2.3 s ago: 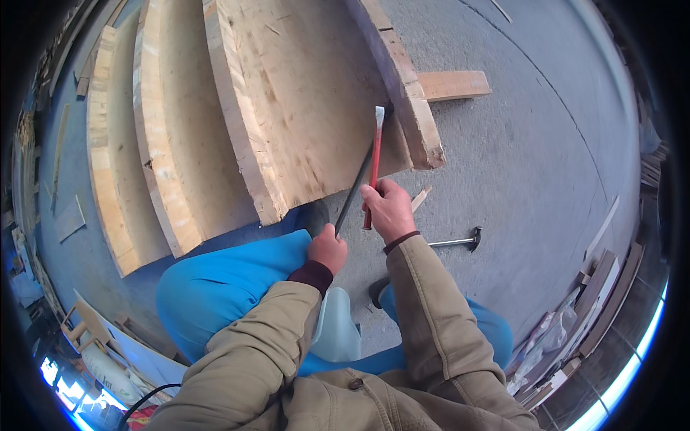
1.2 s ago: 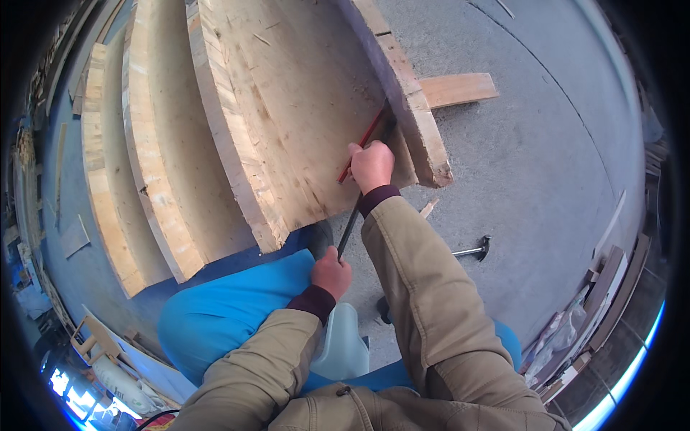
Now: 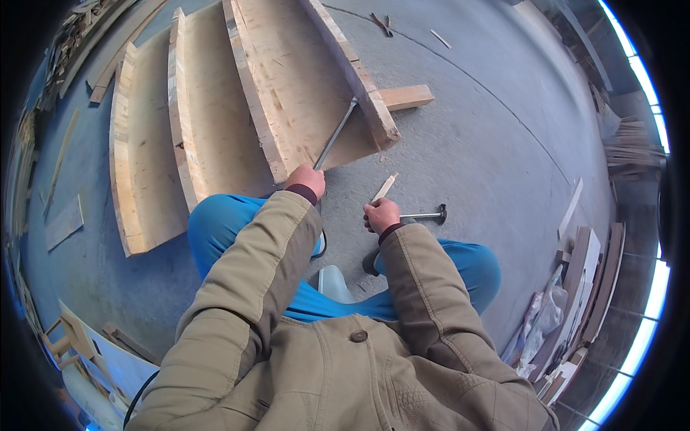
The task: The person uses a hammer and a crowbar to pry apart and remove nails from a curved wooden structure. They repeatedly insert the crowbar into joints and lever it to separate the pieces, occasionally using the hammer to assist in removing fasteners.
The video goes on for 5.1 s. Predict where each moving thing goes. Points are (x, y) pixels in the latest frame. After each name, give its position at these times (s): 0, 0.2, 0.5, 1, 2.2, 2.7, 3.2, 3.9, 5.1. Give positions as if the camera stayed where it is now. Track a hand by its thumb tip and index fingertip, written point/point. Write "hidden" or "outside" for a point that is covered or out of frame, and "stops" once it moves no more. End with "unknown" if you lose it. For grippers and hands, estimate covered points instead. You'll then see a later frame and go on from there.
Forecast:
long dark steel crowbar: (327, 151) (319, 150) (319, 132) (323, 148) stops
left hand: (320, 174)/(310, 178) (313, 167)/(306, 171) (309, 153)/(299, 156) (315, 174)/(307, 178) stops
right hand: (366, 206)/(368, 211) (360, 207)/(362, 212) (359, 206)/(361, 211) (354, 198)/(355, 203) (346, 203)/(348, 207) (355, 174)/(358, 178) (346, 171)/(349, 174) (347, 174)/(350, 177) (337, 162)/(341, 167)

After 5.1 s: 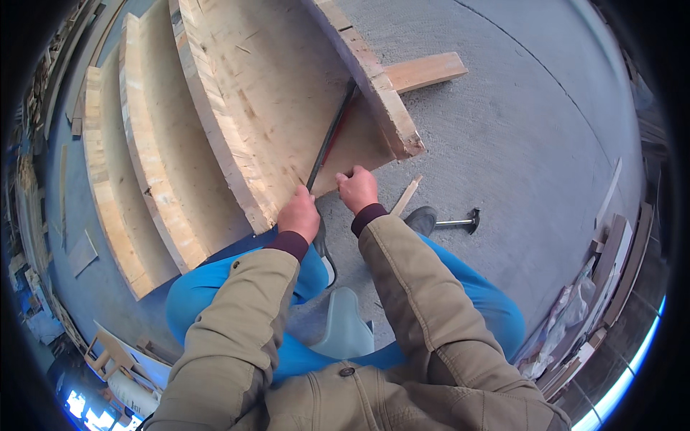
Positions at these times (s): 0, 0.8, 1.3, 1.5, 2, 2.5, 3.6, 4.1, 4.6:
long dark steel crowbar: (322, 154) (337, 179) (349, 187) (361, 180) (373, 169) (379, 173) (344, 187) (483, 183) (481, 211)
short red pry bar: (336, 128) (336, 128) (336, 128) (336, 128) (335, 124) (340, 127) (343, 120) (342, 120) (353, 126)
left hand: (312, 197)/(304, 198) (327, 195)/(335, 202) (322, 190)/(325, 191) (313, 158)/(300, 149) (320, 149)/(315, 141) (331, 147)/(324, 145) (330, 145)/(322, 143) (324, 151)/(321, 146) (349, 158)/(339, 152)
right hand: (339, 174)/(346, 178) (344, 205)/(336, 221) (333, 213)/(328, 222) (347, 204)/(348, 217) (364, 209)/(362, 223) (370, 209)/(368, 221) (347, 242)/(347, 245) (479, 258)/(473, 252) (482, 263)/(478, 260)

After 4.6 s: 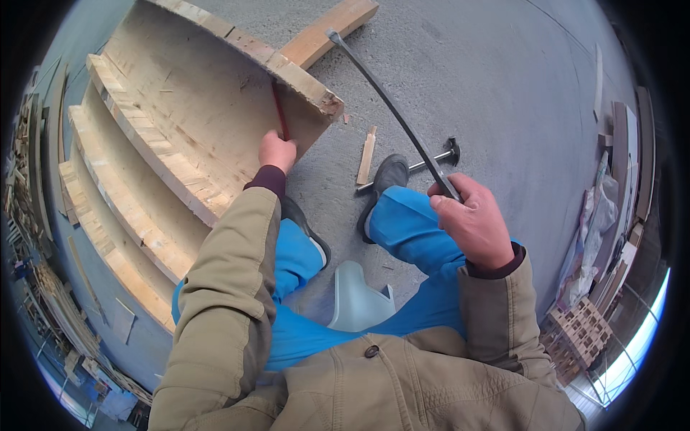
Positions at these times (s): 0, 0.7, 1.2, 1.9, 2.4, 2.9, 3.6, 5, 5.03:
long dark steel crowbar: (415, 142) (497, 147) (575, 185) (513, 288) (553, 196) (485, 106) (567, 231) hidden hidden
light blue plastic stool: (358, 304) (358, 304) (358, 304) (358, 304) (358, 304) (363, 309) outside (592, 205) (594, 195)
left hand: (294, 141)/(284, 138) (292, 147)/(275, 139) (338, 189)/(325, 172) (260, 286)/(255, 278) (291, 298)/(286, 291) (310, 274)/(304, 270) (318, 332)/(305, 321) (607, 114)/(595, 125) (606, 106)/(596, 117)
right hand: (438, 200)/(434, 198) (495, 192)/(480, 191) (552, 229)/(545, 218) (507, 298)/(506, 297) (550, 223)/(546, 220) (512, 144)/(506, 144) (589, 280)/(583, 280) unknown

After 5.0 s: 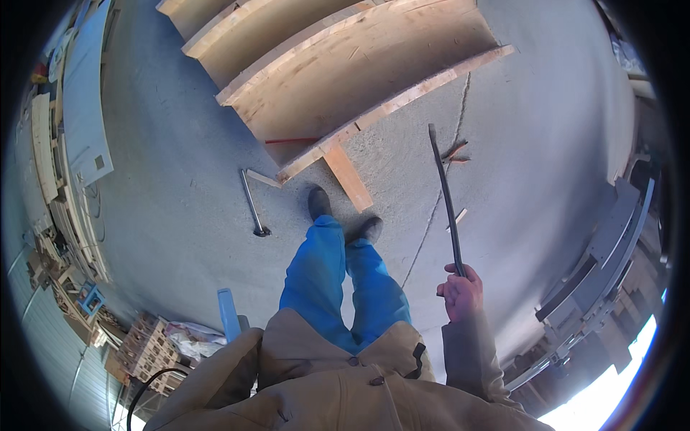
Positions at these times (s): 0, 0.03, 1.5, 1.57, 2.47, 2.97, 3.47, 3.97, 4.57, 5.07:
long dark steel crowbar: (451, 215) (450, 211) (421, 94) (430, 99) (426, 187) (386, 194) (344, 218) (329, 218) (330, 207) (339, 200)
light blue plastic stool: (231, 318) (236, 320) (421, 218) (420, 218) hidden hidden (388, 249) stops
left hand: (273, 330)/(269, 324) (278, 332)/(274, 325) (364, 239)/(355, 233) (350, 243)/(341, 238) (342, 244)/(326, 229) (384, 240)/(377, 234) (349, 251)/(344, 253) (333, 246)/(329, 247) (330, 235)/(325, 236) (344, 229)/(340, 231)
right hand: (453, 275)/(448, 267) (453, 274)/(448, 266) (445, 137)/(432, 125) (450, 145)/(438, 131) (420, 211)/(412, 208) (380, 183)/(374, 186) (339, 189)/(339, 192) (324, 187)/(326, 190) (328, 176)/(328, 180) (336, 178)/(337, 179)

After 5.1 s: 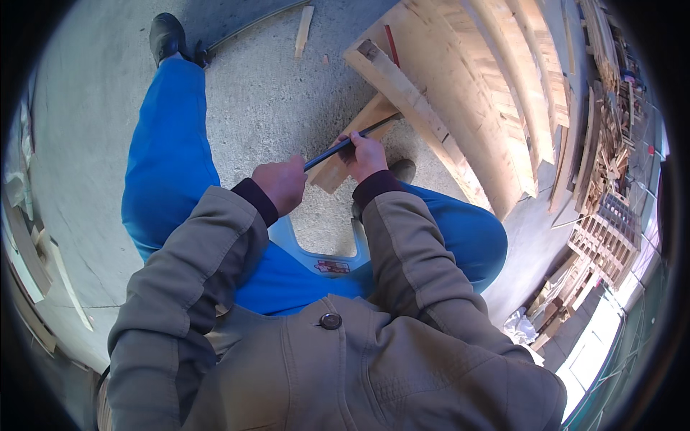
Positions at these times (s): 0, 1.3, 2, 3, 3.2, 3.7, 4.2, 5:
long dark steel crowbar: (336, 148) (325, 131) (351, 143) (355, 142) (330, 141) (331, 136) (326, 132) (325, 131)
left hand: (304, 177)/(294, 171) (285, 150)/(274, 148) (340, 181)/(331, 159) (346, 170)/(345, 147) (291, 174)/(288, 158) (288, 162)/(278, 157) (281, 147)/(271, 145) (276, 143)/(270, 140)
right hand: (355, 131)/(350, 133) (349, 140)/(344, 143) (369, 121)/(357, 128) (368, 118)/(362, 120) (342, 124)/(338, 125) (339, 127)/(335, 128) (343, 136)/(339, 139) (346, 133)/(347, 141)

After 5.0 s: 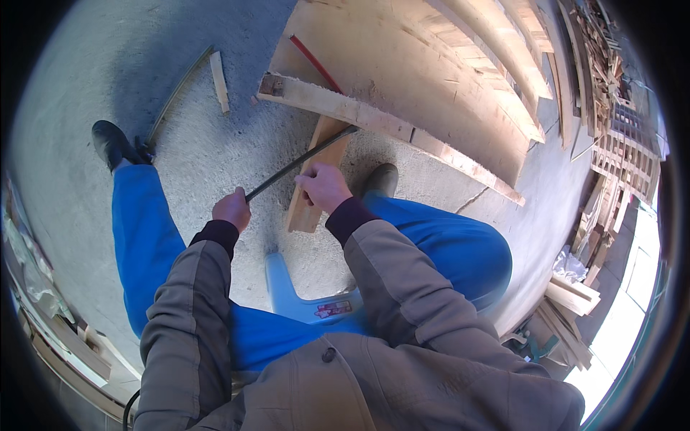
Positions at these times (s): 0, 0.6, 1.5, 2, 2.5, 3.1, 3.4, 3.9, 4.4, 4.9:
long dark steel crowbar: (289, 168) (290, 174) (296, 175) (292, 176) (286, 178) (285, 176) (288, 175) (294, 180) (300, 186) (317, 181)
short red pry bar: (318, 65) (318, 65) (341, 59) (391, 71) (382, 65) (369, 64) stops
left hand: (246, 201)/(240, 200) (251, 204)/(244, 203) (257, 204)/(249, 203) (254, 204)/(246, 204) (251, 204)/(244, 205) (250, 207)/(240, 213) (258, 209)/(247, 216) (275, 215)/(262, 215) (285, 222)/(272, 224) (298, 231)/(285, 235)
right hand: (298, 176)/(304, 183) (323, 53)/(335, 47) (339, 50)/(348, 44) (395, 64)/(397, 63) (380, 57)/(381, 58) (364, 63)/(369, 68) (390, 75)/(397, 82) (380, 116)/(384, 121) (314, 176)/(312, 188) (312, 180)/(306, 189)

